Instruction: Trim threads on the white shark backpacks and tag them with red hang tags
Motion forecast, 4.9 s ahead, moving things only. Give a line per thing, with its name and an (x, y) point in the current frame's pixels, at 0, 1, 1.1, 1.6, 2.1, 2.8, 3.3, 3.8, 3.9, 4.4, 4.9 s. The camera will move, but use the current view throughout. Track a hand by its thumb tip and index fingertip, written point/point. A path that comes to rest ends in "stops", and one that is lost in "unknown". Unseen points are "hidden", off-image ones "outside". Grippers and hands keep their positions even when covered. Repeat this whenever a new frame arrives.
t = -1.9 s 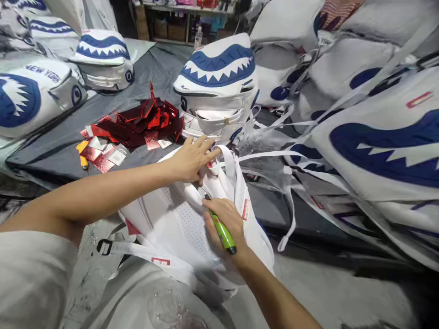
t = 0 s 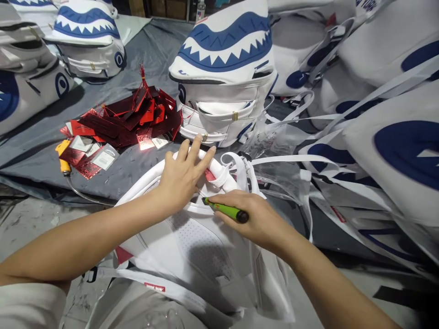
white shark backpack: (199, 242) (196, 242) (197, 242) (191, 251) (171, 275) (172, 260) (167, 255) (164, 246) stops
green pen-shaped tool: (226, 210) (219, 209) (221, 211) (221, 220) (162, 239) (159, 219) (150, 214) (147, 213) (148, 216) (146, 216) (145, 213)
left hand: (198, 186)/(213, 148) (197, 179)/(212, 149) (197, 179)/(212, 149) (184, 187)/(201, 138) (131, 217)/(130, 160) (139, 198)/(143, 152) (136, 192)/(146, 153) (137, 189)/(148, 154) (137, 190)/(149, 154) (134, 190)/(149, 154) (133, 188)/(148, 154)
right hand: (218, 210)/(207, 201) (212, 209)/(202, 203) (212, 209)/(202, 204) (207, 218)/(199, 207) (156, 241)/(150, 230) (152, 221)/(147, 210) (144, 219)/(141, 194) (141, 213)/(140, 207) (141, 213)/(139, 206) stops

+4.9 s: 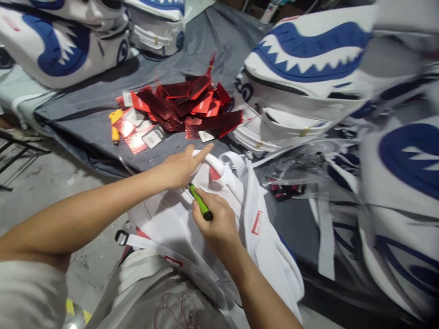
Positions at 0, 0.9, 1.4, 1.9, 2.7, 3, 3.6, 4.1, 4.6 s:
white shark backpack: (209, 238) (205, 230) hidden hidden (206, 239) (206, 238) (201, 238) (200, 235) (203, 237)
green pen-shaped tool: (200, 202) (276, 212) (305, 216) outside (249, 249) (243, 211) (210, 200) (193, 194) hidden
black and pink card: hidden hidden (291, 187) (404, 225) (203, 220) (214, 191) (198, 193) (188, 188) hidden
right hand: (195, 202)/(191, 192) (294, 193)/(296, 191) (284, 196)/(278, 194) outside/(432, 239) (229, 231)/(216, 221) (233, 199)/(221, 187) (205, 194)/(199, 193) (195, 193)/(190, 194) (179, 186)/(178, 176)

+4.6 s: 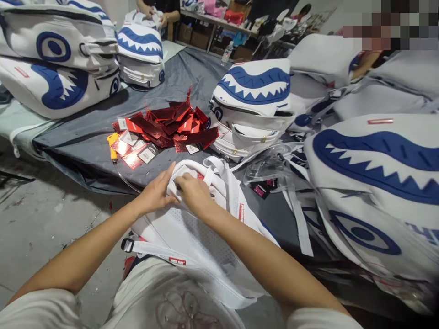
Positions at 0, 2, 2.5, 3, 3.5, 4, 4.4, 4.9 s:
white shark backpack: (202, 233) outside stops
white shark backpack: (254, 94) (265, 93) (249, 137) (218, 221) (219, 215) (224, 204) (230, 204) (220, 197)
green pen-shaped tool: hidden hidden hidden (295, 209) (233, 238) (263, 221) (260, 223) (329, 239)
left hand: (178, 198)/(174, 162) (299, 92)/(284, 98) unknown

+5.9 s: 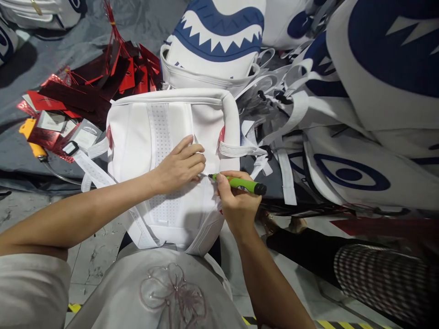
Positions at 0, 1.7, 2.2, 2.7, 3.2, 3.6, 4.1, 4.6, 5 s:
white shark backpack: (171, 172) hidden (200, 248) (186, 227) (176, 214) (173, 211) (174, 210) (174, 210) (171, 211)
green pen-shaped tool: (238, 183) (215, 227) (209, 243) (189, 210) (186, 198) (182, 187) (187, 191) (187, 190) (184, 190)
right hand: (220, 174)/(222, 176) (195, 242)/(182, 217) (193, 238)/(181, 230) (181, 208)/(166, 201) (180, 199)/(172, 187) (173, 192)/(171, 186) (181, 192)/(175, 187) (178, 191)/(175, 189) (176, 191)/(172, 191)

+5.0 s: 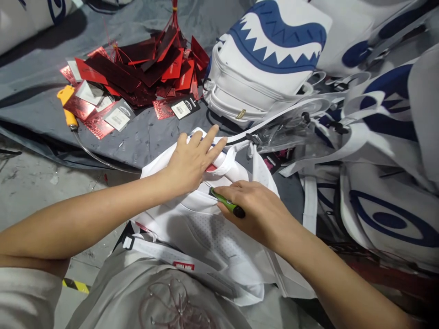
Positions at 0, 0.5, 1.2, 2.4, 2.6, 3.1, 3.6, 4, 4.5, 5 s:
white shark backpack: (209, 221) (208, 221) (226, 237) (219, 229) (219, 231) (212, 232) (215, 226) (209, 225) (209, 227) (252, 290)
green pen-shaped tool: (227, 202) (222, 200) (208, 198) (199, 197) (195, 197) (190, 192) (198, 197) (220, 208) (258, 228) (315, 258)
black and pink card: hidden hidden hidden hidden hidden hidden hidden (274, 162) (273, 163) (254, 224)
left hand: (204, 174)/(226, 138) (204, 175)/(227, 138) (178, 179)/(211, 137) (172, 169)/(188, 126) (171, 170)/(188, 127) (171, 169)/(187, 128) (175, 169)/(184, 128) (174, 168)/(185, 128) (174, 169)/(184, 129) (233, 210)/(227, 194)
right hand: (218, 201)/(212, 199) (217, 201)/(211, 199) (200, 198)/(193, 188) (190, 191)/(187, 183) (186, 191)/(184, 183) (186, 192)/(182, 184) (193, 196)/(191, 199) (280, 168)/(275, 159) (278, 168)/(271, 168) (272, 237)/(255, 227)

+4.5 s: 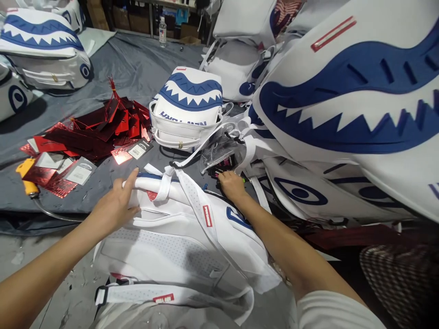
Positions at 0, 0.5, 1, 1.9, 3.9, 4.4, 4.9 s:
white shark backpack: (175, 247) (192, 287) (173, 295) (180, 253) hidden hidden outside
green pen-shaped tool: (193, 233) (223, 241) (192, 247) (189, 219) hidden hidden hidden
black and pink card: (219, 175) (185, 231) (168, 232) hidden hidden hidden hidden
left hand: (136, 203)/(136, 170) (163, 225)/(163, 214) (146, 247)/(146, 230) (138, 233)/(121, 211) unknown
right hand: (223, 178)/(221, 178) (200, 236)/(185, 233) (188, 233)/(170, 234) (167, 223)/(163, 222) unknown

